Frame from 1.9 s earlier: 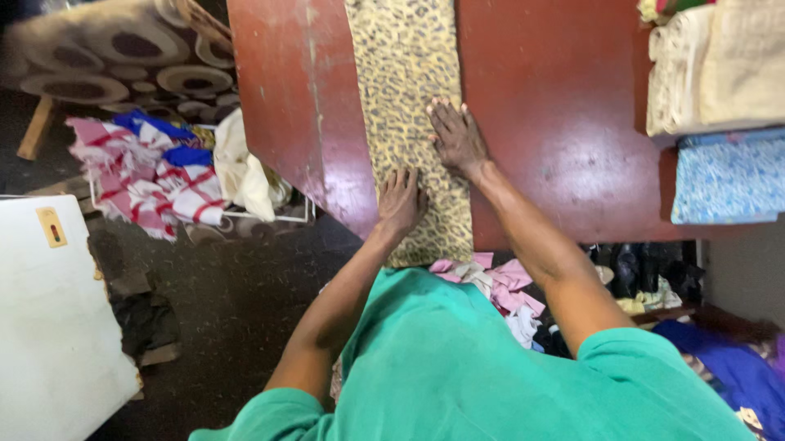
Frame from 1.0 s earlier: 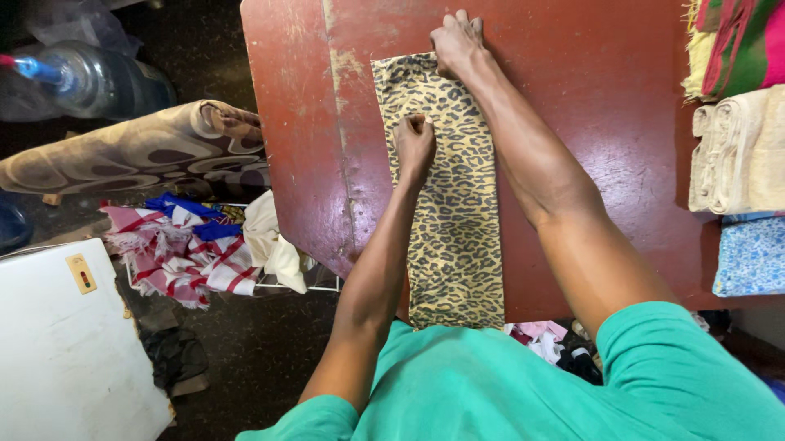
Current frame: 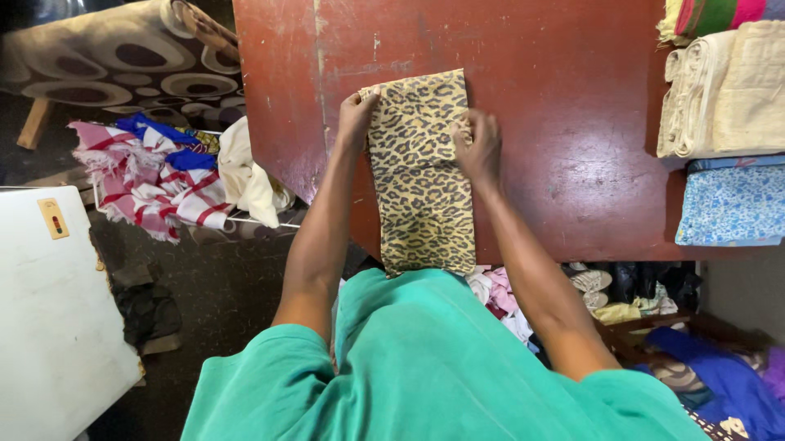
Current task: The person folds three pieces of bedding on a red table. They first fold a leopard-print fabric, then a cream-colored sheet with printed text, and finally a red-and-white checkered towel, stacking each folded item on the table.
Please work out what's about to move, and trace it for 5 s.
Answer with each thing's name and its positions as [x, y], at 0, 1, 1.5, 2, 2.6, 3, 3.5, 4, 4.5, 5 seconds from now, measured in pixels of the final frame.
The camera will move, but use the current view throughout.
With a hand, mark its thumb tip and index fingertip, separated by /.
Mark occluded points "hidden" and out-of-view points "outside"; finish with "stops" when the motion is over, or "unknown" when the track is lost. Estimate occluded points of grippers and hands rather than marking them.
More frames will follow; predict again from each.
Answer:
leopard-print fabric: [422, 172] [426, 176] [427, 177] [428, 161] [422, 177] [426, 180] [425, 184] [427, 170] [421, 147] [421, 196]
left hand: [377, 91]/[381, 94] [405, 100]/[396, 71] [410, 127]/[401, 101] [403, 140]/[410, 135] [385, 131]/[384, 138] [404, 155]/[390, 129] [419, 164]/[409, 132] [422, 172]/[418, 155] [408, 163]/[401, 148] [368, 162]/[372, 161]
right hand: [455, 130]/[466, 120] [433, 82]/[435, 58] [422, 94]/[421, 71] [434, 74]/[426, 72] [446, 203]/[440, 196] [449, 179]/[447, 153] [433, 151]/[441, 119] [433, 114]/[427, 95] [444, 111]/[439, 113] [435, 246]/[431, 241]

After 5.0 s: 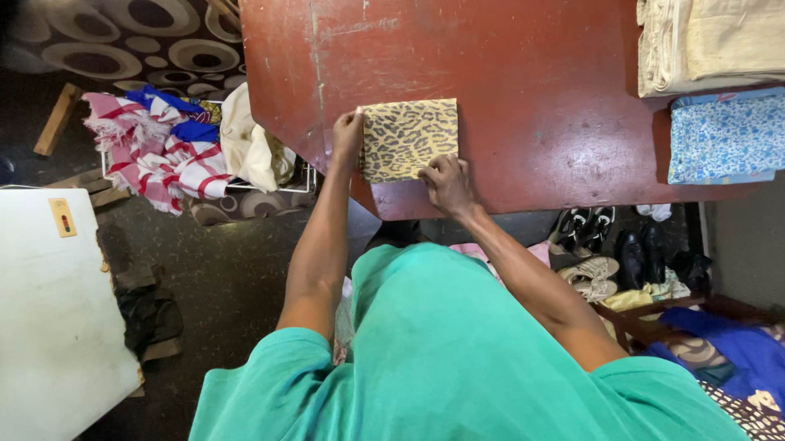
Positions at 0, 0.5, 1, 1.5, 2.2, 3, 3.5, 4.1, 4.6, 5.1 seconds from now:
leopard-print fabric: [410, 138] [408, 133] [410, 130] [436, 152] [570, 247] [702, 193] [722, 190] [717, 179] stops
left hand: [355, 105]/[360, 109] [399, 133]/[385, 103] [380, 129]/[360, 104] [408, 134]/[394, 121] [589, 230]/[594, 223] [758, 188]/[737, 184] outside outside [753, 217]/[726, 197] [545, 275]/[533, 265]
right hand: [424, 180]/[420, 175] [418, 128]/[428, 99] [443, 118]/[460, 93] [467, 145]/[471, 137] [645, 285]/[650, 276] outside outside outside [750, 215]/[754, 186] [577, 276]/[565, 258]

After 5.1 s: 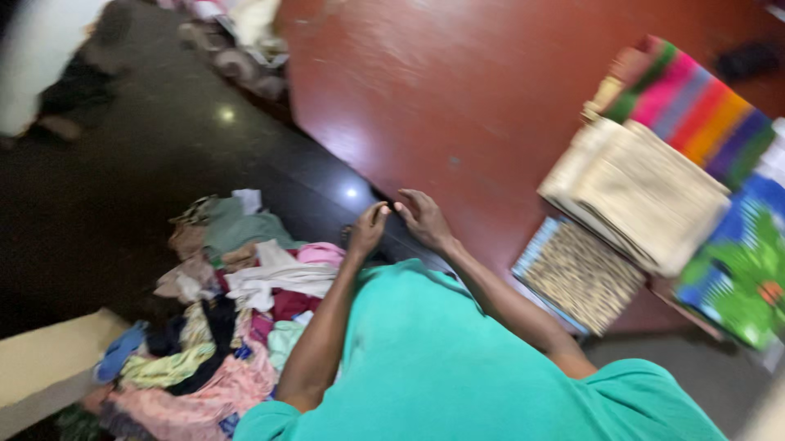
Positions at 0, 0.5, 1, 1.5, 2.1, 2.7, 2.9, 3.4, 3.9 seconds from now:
cream sheet with green text: [258, 25] [258, 25] [258, 25] [238, 8] [243, 46] [297, 92] [286, 101] [232, 98] [222, 106]
left hand: [385, 209]/[385, 203] [258, 153]/[259, 151] [251, 105]/[251, 105] [222, 94]/[226, 94] [210, 19]/[247, 31] [243, 135]/[262, 128] [236, 143]/[254, 140] [199, 110]/[213, 96] [208, 109]/[213, 125]
right hand: [398, 206]/[402, 191] [269, 140]/[274, 132] [243, 58]/[246, 53] [228, 23]/[232, 30] [231, 76]/[215, 76] [306, 79]/[309, 82] [302, 77]/[313, 80] [226, 117]/[230, 104] [182, 118]/[197, 83]

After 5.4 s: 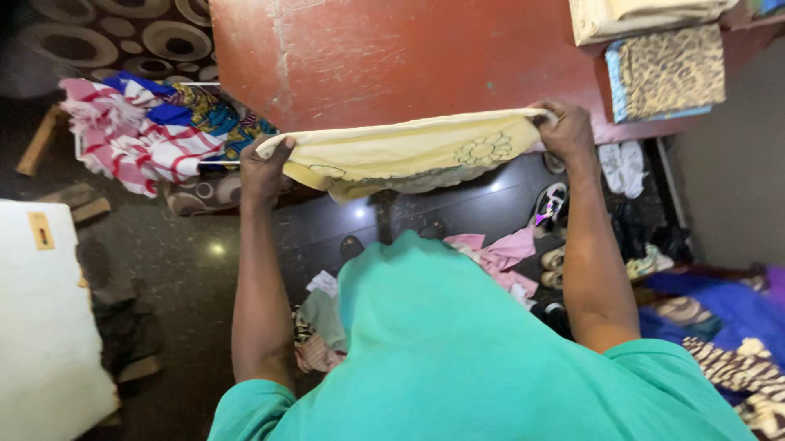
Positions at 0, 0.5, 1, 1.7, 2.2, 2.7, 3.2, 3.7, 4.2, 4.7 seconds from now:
cream sheet with green text: [411, 152] [443, 97] [441, 20] [438, 10] outside [434, 6] [434, 26] [428, 57] [436, 39] [451, 32]
left hand: [291, 139]/[290, 141] [314, 70]/[308, 69] outside outside outside outside [392, 71]/[390, 45] [380, 140]/[373, 115] [410, 102]/[400, 70] outside
right hand: [532, 114]/[531, 109] [595, 9]/[599, 3] outside outside outside outside [462, 65]/[473, 34] [487, 121]/[494, 97] [507, 76]/[525, 51] [551, 4]/outside

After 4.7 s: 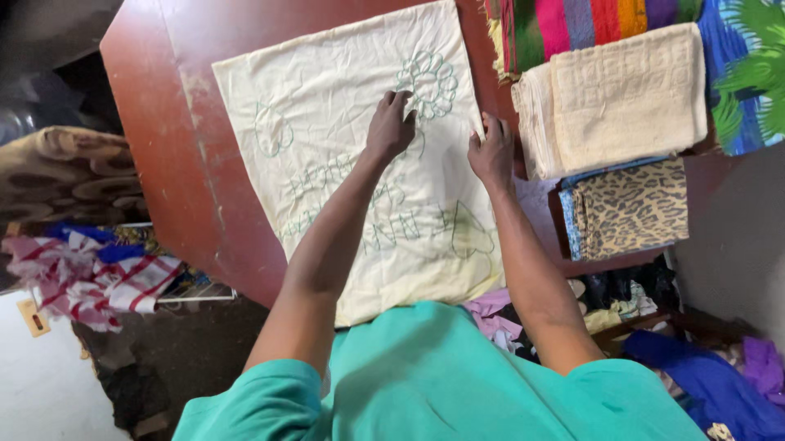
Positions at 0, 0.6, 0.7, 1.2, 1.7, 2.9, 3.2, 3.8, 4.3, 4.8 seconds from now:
cream sheet with green text: [374, 172] [365, 156] [363, 156] [369, 164] [300, 187] [289, 178] [300, 176] [274, 180] [283, 212] [303, 237]
left hand: [414, 112]/[410, 94] [481, 27]/[456, 23] [479, 23]/[460, 23] outside [281, 9]/[283, 22] [181, 68]/[184, 68] [175, 66]/[177, 66] [175, 104]/[159, 92] [296, 259]/[280, 236] [342, 321]/[336, 311]
right hand: [473, 133]/[485, 114] [476, 124]/[482, 120] [472, 124]/[476, 119] [466, 116]/[477, 117] [305, 142]/[317, 135] [233, 53]/[222, 33] [248, 59]/[250, 31] [254, 112]/[260, 90] [339, 236]/[352, 211] [367, 265]/[372, 250]

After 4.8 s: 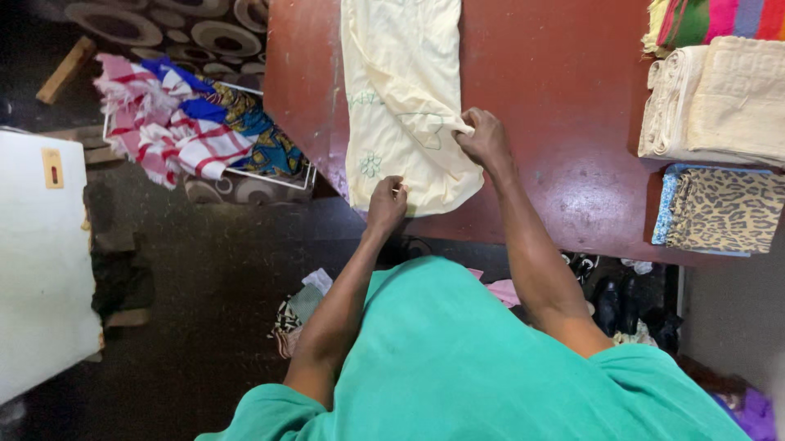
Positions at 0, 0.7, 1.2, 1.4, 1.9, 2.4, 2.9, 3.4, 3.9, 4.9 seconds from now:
cream sheet with green text: [405, 86] [411, 110] [429, 104] [432, 109] [431, 112] [422, 110] [417, 91] [414, 84] [416, 86] [425, 135]
left hand: [405, 185]/[400, 177] [368, 180]/[354, 170] [401, 190]/[388, 175] [399, 201]/[382, 184] [418, 196]/[404, 161] [411, 101]/[400, 63] outside outside outside [382, 115]/[385, 99]
right hand: [454, 133]/[463, 121] [435, 191]/[449, 177] [461, 208]/[477, 206] [456, 215]/[477, 215] [446, 184]/[464, 157] [434, 97]/[439, 64] [431, 26]/outside outside outside [466, 115]/[468, 96]

